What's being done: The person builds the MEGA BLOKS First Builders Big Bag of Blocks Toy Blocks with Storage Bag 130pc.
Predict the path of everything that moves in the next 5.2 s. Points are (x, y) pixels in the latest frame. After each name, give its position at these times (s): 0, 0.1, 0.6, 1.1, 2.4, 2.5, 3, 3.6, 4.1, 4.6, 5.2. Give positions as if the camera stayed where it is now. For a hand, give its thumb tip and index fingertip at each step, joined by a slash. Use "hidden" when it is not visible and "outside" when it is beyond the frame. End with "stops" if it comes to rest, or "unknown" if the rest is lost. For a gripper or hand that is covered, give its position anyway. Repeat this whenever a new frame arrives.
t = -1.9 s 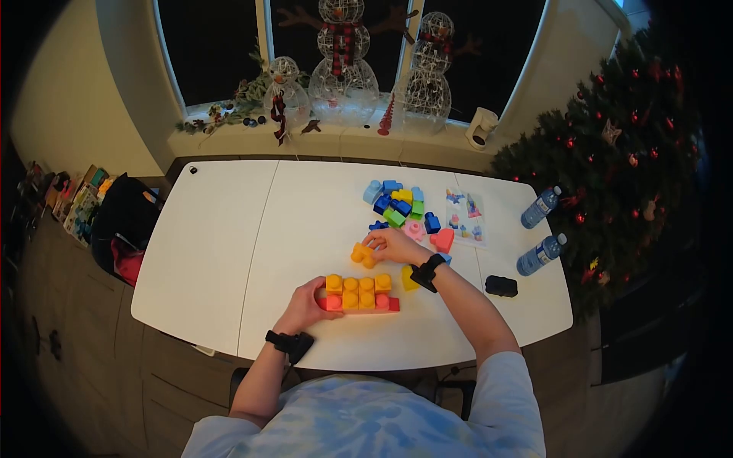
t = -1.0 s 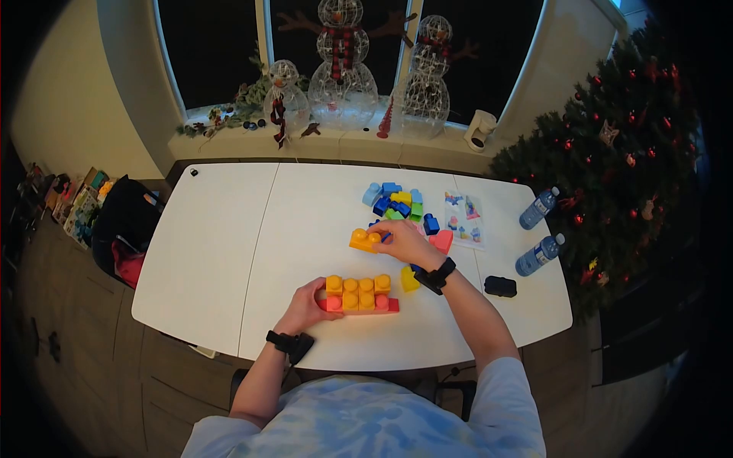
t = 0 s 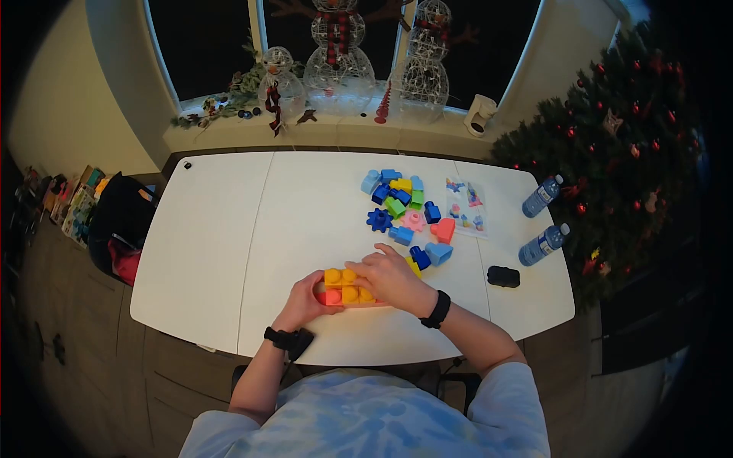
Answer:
yellow block: (412, 266) (412, 266) (412, 266) (407, 275) (345, 259) (333, 267) stops
green block: (394, 207) (394, 207) (394, 207) (394, 207) (394, 207) (394, 207) (394, 207) (394, 207) (391, 205) (389, 207) (382, 245)
left hand: (342, 306)/(334, 275) (342, 306)/(333, 276) (343, 303)/(333, 275) (344, 304)/(334, 274) (346, 299)/(336, 267) (346, 299)/(336, 268) (346, 300)/(336, 268) (346, 301)/(336, 266) (337, 281)/(331, 257) stops
right hand: (356, 279)/(349, 263) (356, 280)/(348, 264) (396, 263)/(393, 242) (387, 275)/(384, 258) (351, 266)/(341, 239) (337, 275)/(325, 250) (335, 279)/(320, 257) (397, 199)/(400, 177) (393, 206)/(396, 197) (388, 211)/(389, 193) (399, 189)/(397, 186)

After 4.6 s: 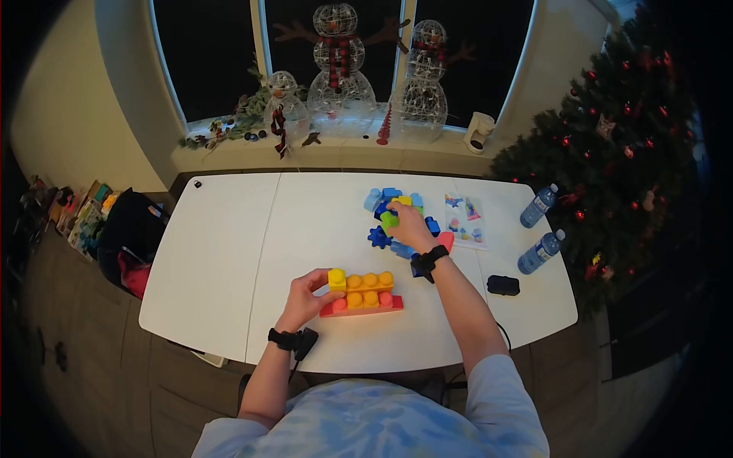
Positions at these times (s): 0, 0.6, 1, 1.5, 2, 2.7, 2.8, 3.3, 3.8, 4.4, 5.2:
green block: (389, 221) (381, 255) stops
dark blue block: hidden hidden (381, 208) (354, 278) stops
dark blue block: (381, 210) (381, 210) (381, 210) (381, 210) (381, 210) (385, 209) (390, 210) (373, 270) (371, 276) stops
right hand: (389, 226)/(390, 209) (400, 206)/(398, 203) (384, 215)/(384, 199) (355, 288)/(352, 267) (359, 281)/(354, 257) (380, 212)/(383, 208) (386, 213)/(391, 206) (373, 281)/(372, 258) (370, 285)/(369, 265) (405, 240)/(408, 221) (412, 214)/(419, 200)

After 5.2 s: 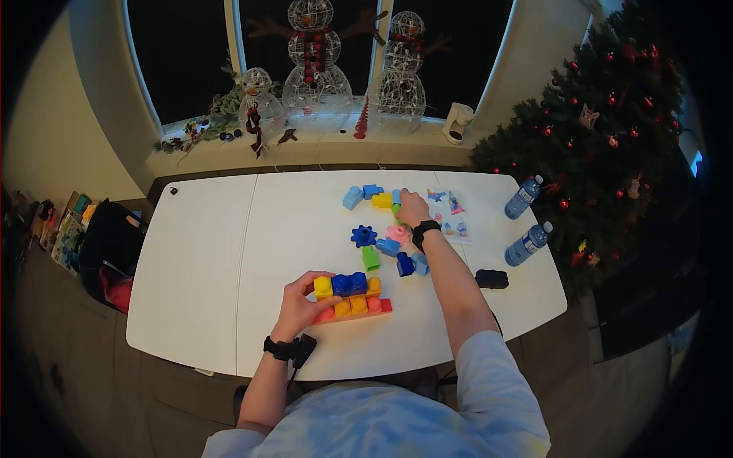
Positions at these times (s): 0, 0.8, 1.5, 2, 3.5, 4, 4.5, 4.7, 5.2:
yellow block: (381, 200) (384, 202) (372, 224) (375, 279) stops
green block: (397, 211) (377, 270) (377, 270) hidden (387, 282) (333, 276) (322, 278) stops
right hand: (395, 211)/(402, 196) (384, 211)/(383, 192) (376, 234)/(374, 212) (375, 287)/(376, 266) (383, 290)/(378, 272) (336, 283)/(330, 258) (328, 288)/(315, 265) (326, 289)/(313, 264) (401, 234)/(402, 222)

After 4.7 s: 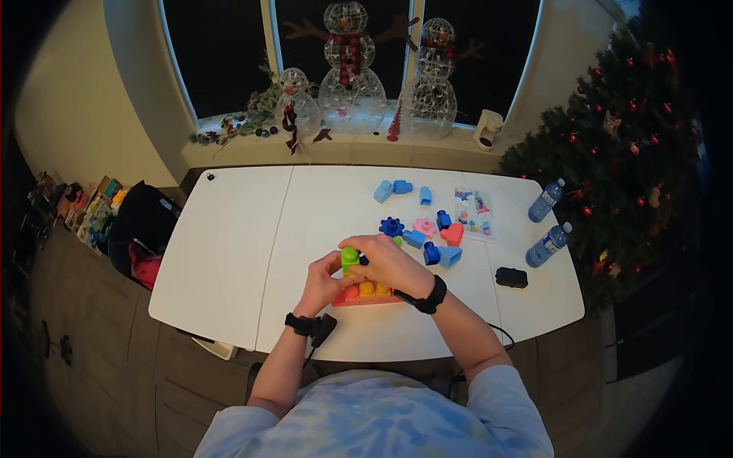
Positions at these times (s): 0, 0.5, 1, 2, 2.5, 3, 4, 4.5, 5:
block structure with red base: (368, 290) (376, 287) (377, 286) (375, 288) (351, 286) (342, 277) (356, 267) stops
yellow block: (400, 265) (400, 265) (400, 265) (381, 265) (371, 264) (360, 256) (377, 246) stops
green block: (397, 240) (397, 240) (397, 240) (397, 240) (397, 240) (412, 260) hidden hidden (427, 268)
green block: (349, 256) (349, 258) (350, 259) (348, 259) (316, 261) (305, 255) (326, 242) stops
dark blue block: (383, 263) (383, 263) (383, 263) (383, 263) (355, 264) (344, 255) hidden hidden hidden
dark blue block: (431, 253) (431, 253) (423, 250) (369, 255) (336, 260) (325, 250) (345, 237) stops
dark blue block: (443, 220) (443, 220) (443, 220) (443, 220) (443, 220) (443, 220) (368, 231) (363, 234) (361, 236)
dark blue gear block: (392, 227) (392, 227) (392, 227) (392, 227) (392, 227) (409, 235) (418, 234) (427, 233) (427, 233)
left hand: (361, 273)/(355, 255) (362, 274)/(356, 254) (367, 275)/(361, 254) (367, 273)/(359, 255) (340, 275)/(331, 259) (332, 267)/(322, 253) (348, 254)/(341, 239) stops
right hand: (353, 266)/(342, 242) (426, 224)/(428, 214) (422, 251)/(424, 242) (369, 263)/(369, 242) (383, 244)/(372, 228) (407, 266)/(397, 248) (371, 240)/(363, 214) (365, 243)/(357, 221) (417, 244)/(423, 229)

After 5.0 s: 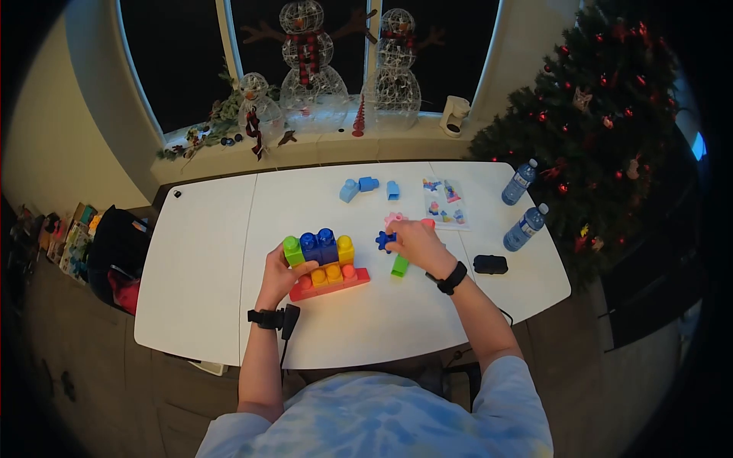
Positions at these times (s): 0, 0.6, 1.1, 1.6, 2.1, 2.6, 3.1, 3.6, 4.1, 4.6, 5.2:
green block: (400, 266) (374, 234) (344, 236) stops
medium blue block: (416, 245) (416, 245) (416, 245) (416, 245) (416, 245) (416, 245) (416, 245) (416, 245) (393, 215) (309, 231) (309, 233)
medium blue block: (368, 183) (368, 183) (368, 183) (368, 183) (375, 209) (383, 235) (381, 243) stops
wide light blue block: (348, 190) (348, 190) (348, 190) (348, 190) (350, 194) (375, 249) (378, 267) stops
right hand: (387, 243)/(391, 227) (374, 242)/(372, 219) (347, 245)/(345, 224) (358, 215)/(353, 185) (343, 197)/(356, 182) (388, 247)/(368, 230) (430, 244)/(438, 226) (422, 250)/(431, 233) (391, 222)/(397, 198) (315, 240)/(303, 213) (332, 222)/(322, 194)

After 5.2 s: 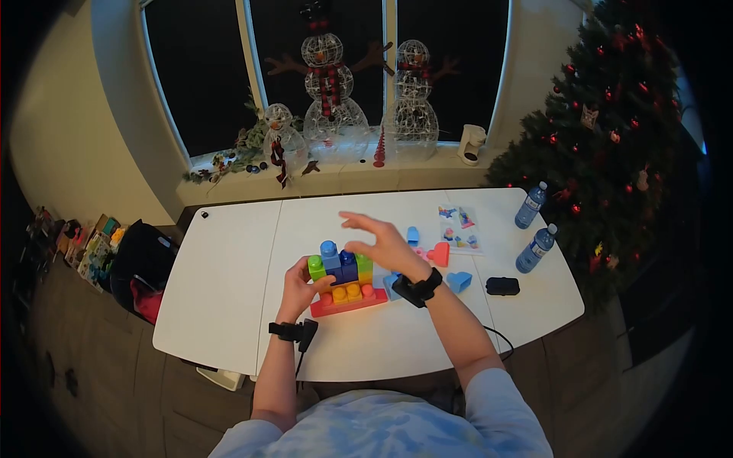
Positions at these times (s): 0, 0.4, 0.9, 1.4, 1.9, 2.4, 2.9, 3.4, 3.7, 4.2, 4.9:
medium blue block: (397, 266) (397, 266) (393, 235) (346, 248) (346, 250) (346, 249) hidden hidden hidden hidden hidden
wide light blue block: (391, 286) (391, 286) (391, 286) (391, 286) (391, 286) (389, 283) (336, 235) (334, 241) stops
small light blue block: (412, 236) (412, 236) (412, 236) (412, 236) (412, 236) (412, 236) (412, 236) (412, 236) (412, 236) (409, 233) (337, 206)
left hand: (334, 276)/(325, 260) (335, 264)/(326, 243) (336, 266)/(327, 246) (339, 271)/(326, 256) (338, 271)/(326, 256) (350, 261)/(334, 235) (349, 261)/(333, 240) (349, 261)/(331, 240) (349, 261)/(333, 241) (349, 262)/(332, 242) (345, 254)/(332, 229)
right hand: (350, 243)/(342, 217) (409, 248)/(416, 241) (389, 238)/(396, 220) (348, 250)/(340, 229) (355, 254)/(345, 233) (386, 285)/(395, 270) (343, 236)/(333, 209) (340, 244)/(330, 222) (345, 242)/(332, 218) (404, 231)/(408, 218) (340, 211)/(338, 184)

